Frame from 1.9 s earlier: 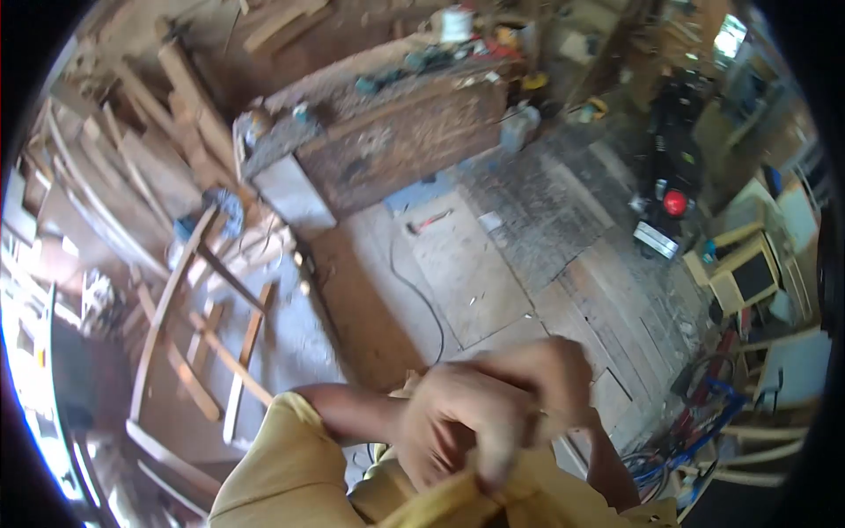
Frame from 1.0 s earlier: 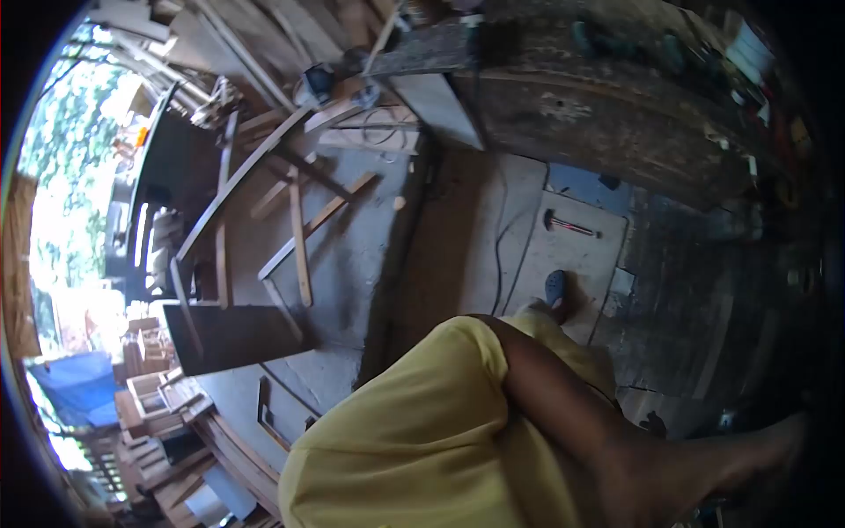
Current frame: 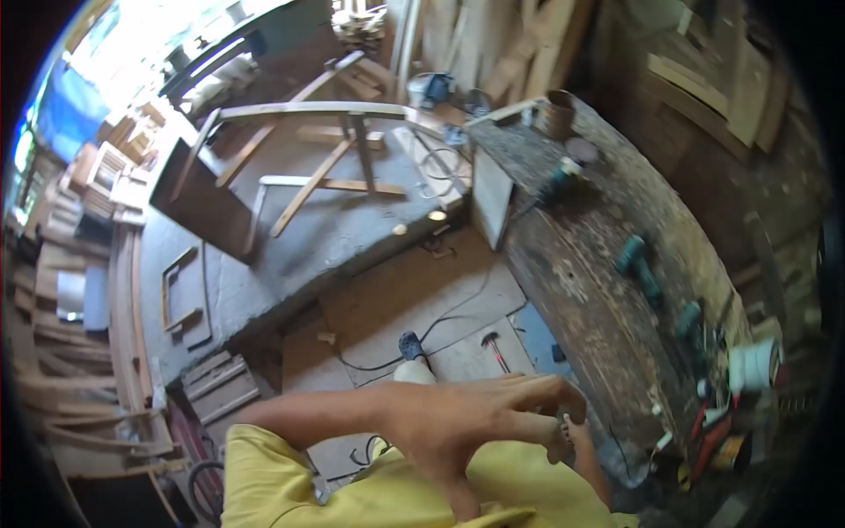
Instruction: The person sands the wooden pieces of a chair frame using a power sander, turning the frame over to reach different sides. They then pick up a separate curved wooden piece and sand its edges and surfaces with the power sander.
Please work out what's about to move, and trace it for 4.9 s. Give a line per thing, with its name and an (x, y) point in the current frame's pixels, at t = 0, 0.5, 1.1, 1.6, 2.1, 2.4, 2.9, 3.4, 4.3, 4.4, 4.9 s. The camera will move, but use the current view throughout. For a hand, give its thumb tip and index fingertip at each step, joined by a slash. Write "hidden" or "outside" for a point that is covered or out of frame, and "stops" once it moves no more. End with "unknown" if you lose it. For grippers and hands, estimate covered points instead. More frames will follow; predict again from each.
teal and white power disc sander: (560, 178) (560, 178) (560, 178) (560, 178) (579, 198) (490, 116) (361, 45) (382, 55) (401, 42) (389, 41) (343, 45)
left hand: outside/(551, 458) (352, 302)/(355, 287) (332, 194)/(332, 199) (332, 211)/(331, 217) (354, 142)/(352, 149) (375, 112)/(381, 119) (351, 67)/(363, 72) (373, 86)/(368, 73) (297, 90)/(290, 93) (296, 85)/(287, 86) (322, 90)/(315, 86)
right hand: (563, 414)/(561, 418) (509, 324)/(510, 330) (438, 170)/(439, 178) (535, 142)/(542, 140) (566, 197)/(576, 203) (476, 116)/(487, 117) (361, 39)/(354, 47) (380, 46)/(378, 52) (399, 44)/(401, 40) (391, 47)/(392, 38) (343, 48)/(346, 39)

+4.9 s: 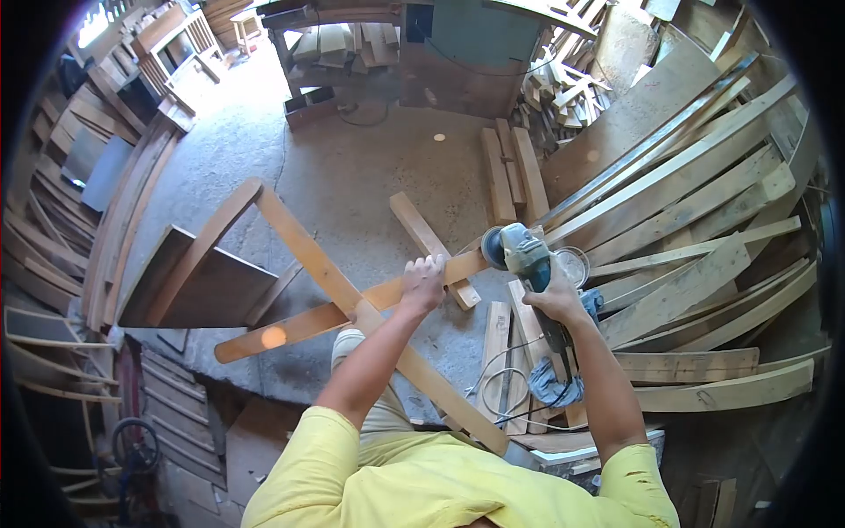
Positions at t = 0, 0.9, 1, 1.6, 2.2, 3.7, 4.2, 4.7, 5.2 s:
teal and white power disc sander: (532, 268) (529, 269) (547, 269) (559, 263) (556, 261) (575, 257) (576, 256) (578, 273) (578, 271)
left hand: (443, 287)/(438, 266) (443, 283)/(438, 268) (444, 282)/(438, 266) (456, 283)/(440, 267) stops
right hand: (528, 297)/(546, 255) (527, 294)/(543, 257) (542, 294)/(561, 262) (555, 285)/(575, 256) (550, 285)/(569, 257) (566, 272)/(583, 255) (570, 273)/(588, 254) (570, 275)/(567, 278) (568, 289)/(588, 271)

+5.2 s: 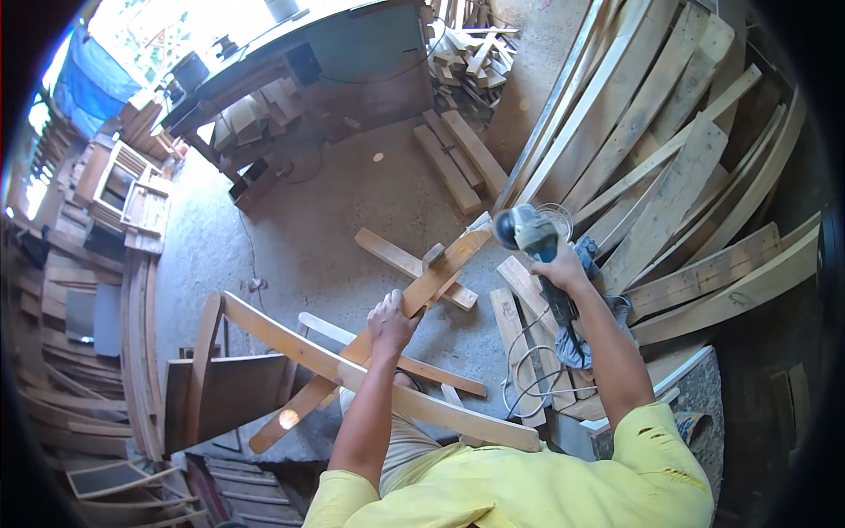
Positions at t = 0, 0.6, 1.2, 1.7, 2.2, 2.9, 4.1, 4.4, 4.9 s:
teal and white power disc sander: (537, 244) (512, 207) (529, 182) (505, 252) (499, 272) (519, 240) (535, 246) (540, 236) (538, 257)
right hand: (533, 268)/(550, 238) (511, 226)/(512, 196) (529, 201)/(528, 179) (508, 280)/(523, 236) (505, 302)/(515, 255) (519, 265)/(534, 230) (533, 274)/(549, 240) (534, 261)/(553, 230) (533, 289)/(555, 252)

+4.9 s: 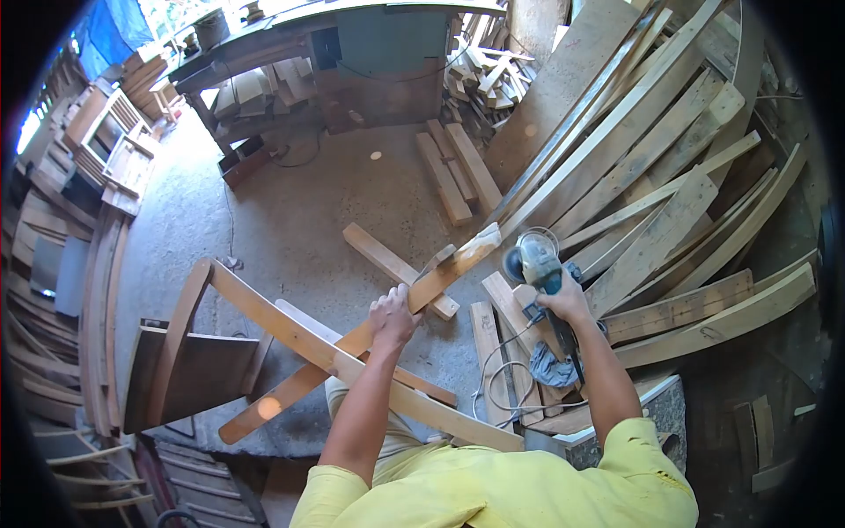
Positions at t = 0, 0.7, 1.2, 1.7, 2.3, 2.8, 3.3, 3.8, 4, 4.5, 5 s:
teal and white power disc sander: (543, 271) (548, 271) (544, 269) (541, 267) (489, 300) (501, 286) (514, 273) (523, 265) (504, 288) (503, 284) (515, 254)
right hand: (537, 300)/(558, 269) (541, 291)/(554, 271) (537, 278)/(537, 283) (530, 271)/(532, 273) (495, 331)/(504, 287) (509, 315)/(520, 275) (519, 301)/(532, 265) (524, 291)/(539, 258) (512, 316)/(521, 275) (513, 313)/(522, 273) (516, 281)/(530, 246)

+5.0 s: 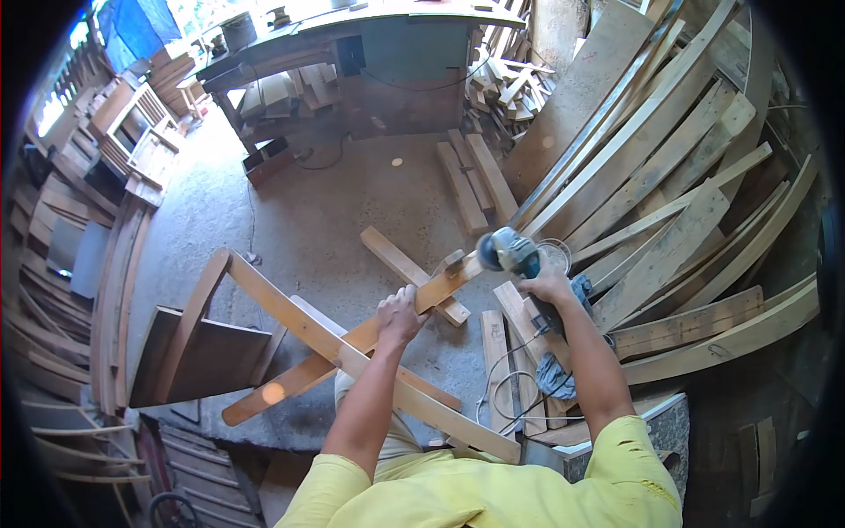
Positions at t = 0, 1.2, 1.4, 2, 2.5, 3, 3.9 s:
teal and white power disc sander: (520, 260) (589, 389) (591, 388) (591, 291) (514, 219) (555, 210) (546, 286)
left hand: (431, 311)/(412, 297) (507, 252)/(507, 235) (508, 247)/(502, 230) (449, 300)/(445, 274) (418, 316)/(406, 290) (417, 319)/(407, 291) (400, 332)/(384, 298)
right hand: (520, 286)/(536, 253) (577, 408)/(593, 396) (577, 406)/(592, 393) (592, 317)/(604, 284) (524, 236)/(519, 211) (556, 223)/(555, 209) (543, 312)/(558, 276)

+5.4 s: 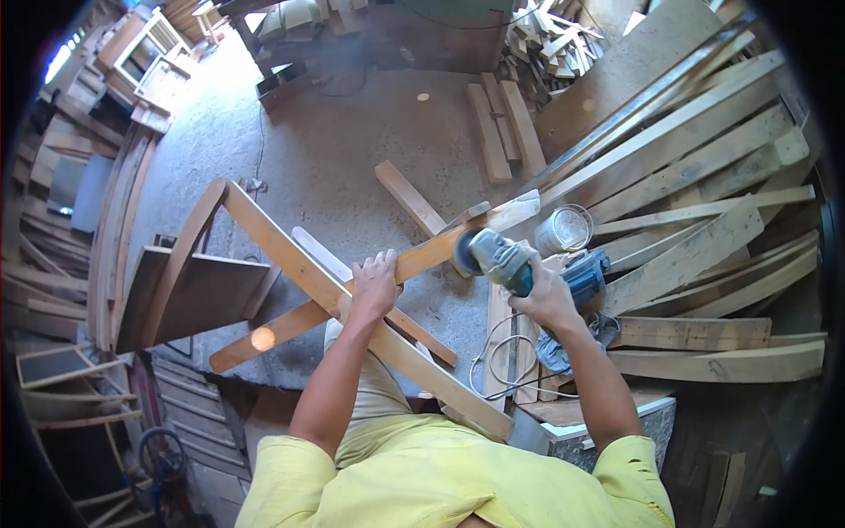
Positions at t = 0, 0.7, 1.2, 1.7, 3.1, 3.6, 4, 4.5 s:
teal and white power disc sander: (506, 264) (536, 238) (519, 251) (495, 273) (510, 258) (552, 250) (490, 273) (562, 237)
right hand: (513, 298)/(526, 250) (539, 268)/(554, 229) (525, 282)/(538, 241) (505, 307)/(522, 261) (516, 295)/(537, 253) (549, 278)/(570, 245) (501, 309)/(516, 265) (556, 260)/(580, 236)

